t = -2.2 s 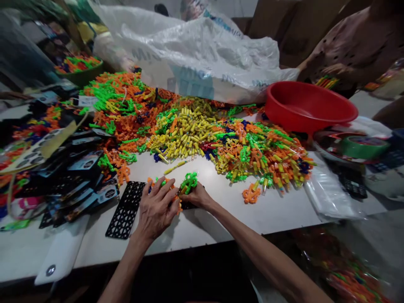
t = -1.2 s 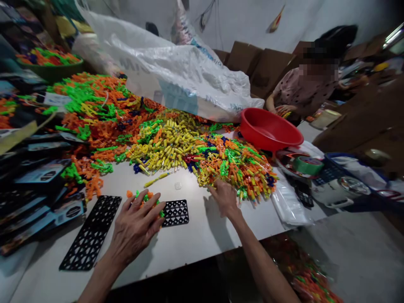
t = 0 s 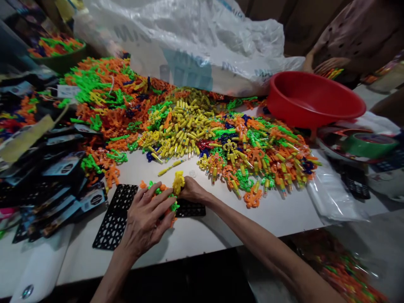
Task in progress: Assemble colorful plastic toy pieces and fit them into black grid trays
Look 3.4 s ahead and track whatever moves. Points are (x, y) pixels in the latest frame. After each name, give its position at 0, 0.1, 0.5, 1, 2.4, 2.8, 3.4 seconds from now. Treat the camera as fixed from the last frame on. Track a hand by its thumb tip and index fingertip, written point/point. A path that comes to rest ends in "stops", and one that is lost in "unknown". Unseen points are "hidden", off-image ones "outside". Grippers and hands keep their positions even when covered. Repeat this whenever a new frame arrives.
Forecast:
yellow-topped toy pen: hidden hidden hidden hidden (204, 169) (202, 169) (178, 187)
left hand: (169, 211)/(177, 201) (169, 212)/(177, 201) (174, 211)/(182, 192) (179, 211)/(186, 191) (176, 215)/(182, 196) (172, 203)/(175, 187) (171, 201)/(176, 186)

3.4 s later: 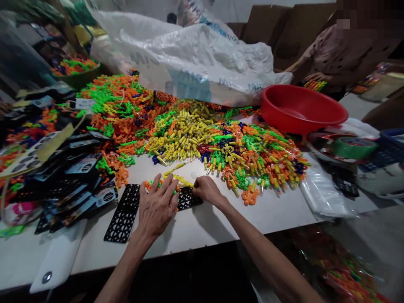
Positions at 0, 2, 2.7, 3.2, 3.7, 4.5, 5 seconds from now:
orange-topped toy pen: (251, 194) (251, 194) (250, 194) (212, 189) (180, 199) hidden hidden
green-topped toy pen: hidden (237, 179) (237, 179) (237, 179) (237, 179) (213, 176) (188, 191)
left hand: (177, 194)/(181, 181) (177, 194)/(182, 184) (180, 194)/(180, 185) (177, 198)/(181, 189) (183, 204)/(182, 187) (178, 201)/(179, 187) (179, 203)/(182, 188)
right hand: (197, 192)/(195, 192) (181, 205)/(180, 201) (259, 187)/(250, 186) (208, 204)/(210, 202) (182, 207)/(177, 202) (229, 179)/(223, 179) (182, 202)/(184, 199)

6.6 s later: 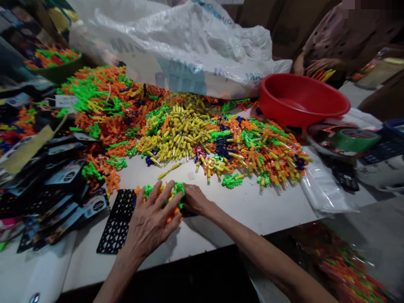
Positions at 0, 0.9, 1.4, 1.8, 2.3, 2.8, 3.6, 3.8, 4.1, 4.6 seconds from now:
red-topped toy pen: hidden (206, 204) (181, 211) (185, 224) (185, 224) (185, 224) (185, 224) (185, 224) (185, 224) hidden
yellow-topped toy pen: hidden hidden hidden hidden (218, 169) (185, 198) (183, 209) (183, 209) (183, 209) hidden
orange-topped toy pen: hidden hidden hidden (209, 170) (209, 170) (209, 170) (206, 173) (205, 174) (191, 186) hidden
left hand: (178, 214)/(183, 196) (180, 208)/(183, 191) (186, 212)/(184, 191) (182, 209)/(184, 196) (182, 206)/(185, 195) (182, 208)/(191, 192) (177, 214)/(183, 199) (177, 213)/(183, 199) (176, 214)/(184, 199) (180, 215)/(189, 200)
right hand: (181, 202)/(177, 197) (193, 210)/(196, 210) (185, 214)/(180, 211) (216, 172)/(219, 173) (212, 185)/(209, 180) (184, 204)/(182, 199) (215, 183)/(213, 176) (204, 188)/(203, 180) (182, 199)/(186, 196) (184, 184)/(181, 180)

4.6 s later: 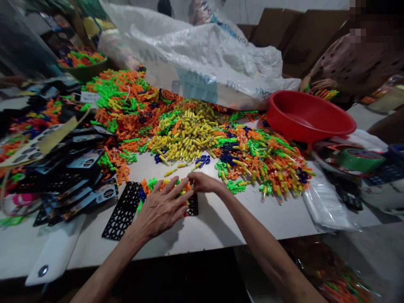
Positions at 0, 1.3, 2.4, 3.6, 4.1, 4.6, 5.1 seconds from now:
blue-topped toy pen: (202, 161) (187, 189) (190, 198) hidden hidden hidden hidden
green-topped toy pen: (236, 186) (236, 186) (201, 187) hidden hidden hidden hidden
green-topped toy pen: (222, 169) (222, 169) (222, 169) (197, 177) (201, 174) (192, 183) hidden
left hand: (185, 205)/(195, 192) (190, 195)/(190, 178) (188, 203)/(192, 187) (189, 202)/(192, 188) (189, 202)/(193, 188) (190, 202)/(199, 188) (193, 191)/(198, 178)
right hand: (189, 180)/(187, 176) (188, 201)/(184, 197) (190, 198)/(194, 195) (199, 188)/(197, 181) (194, 188)/(194, 186) (190, 196)/(185, 192) (235, 162)/(229, 158)

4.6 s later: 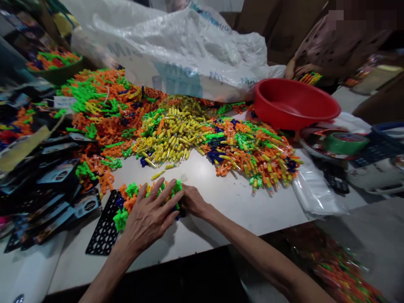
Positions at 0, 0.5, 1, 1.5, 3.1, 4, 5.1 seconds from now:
blue-topped toy pen: hidden hidden (213, 160) (214, 158) (179, 209) stops
left hand: (175, 210)/(183, 194) (177, 198)/(182, 183) (181, 193)/(182, 179) (176, 195)/(181, 181) (182, 203)/(181, 189) (183, 204)/(186, 188) (181, 208)/(185, 191)
right hand: (178, 202)/(174, 197) (223, 160)/(217, 157) (227, 164)/(221, 157) (222, 167)/(219, 157) unknown

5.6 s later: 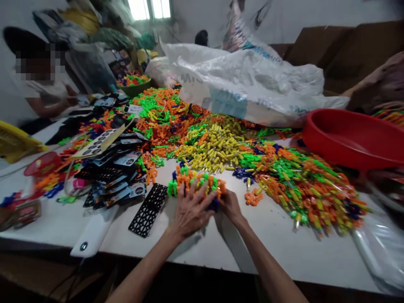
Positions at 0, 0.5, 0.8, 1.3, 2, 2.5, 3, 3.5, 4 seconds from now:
black grid tray: (196, 193) (186, 170) stops
black grid tray: (148, 210) (152, 194) (186, 217) (213, 222) (221, 230) (221, 231) (221, 232) (221, 233) (221, 240)
orange-topped toy pen: (254, 197) (252, 191) (238, 192) (246, 196) (217, 192) (211, 194) (204, 196) (203, 197) (202, 204)
blue-topped toy pen: hidden hidden hidden hidden hidden hidden hidden (245, 181) (242, 191)
left hand: (208, 208)/(212, 190) (169, 202)/(170, 187) (197, 236)/(198, 219) (208, 211)/(209, 198) (211, 210)/(203, 187) (207, 207)/(201, 186) unknown

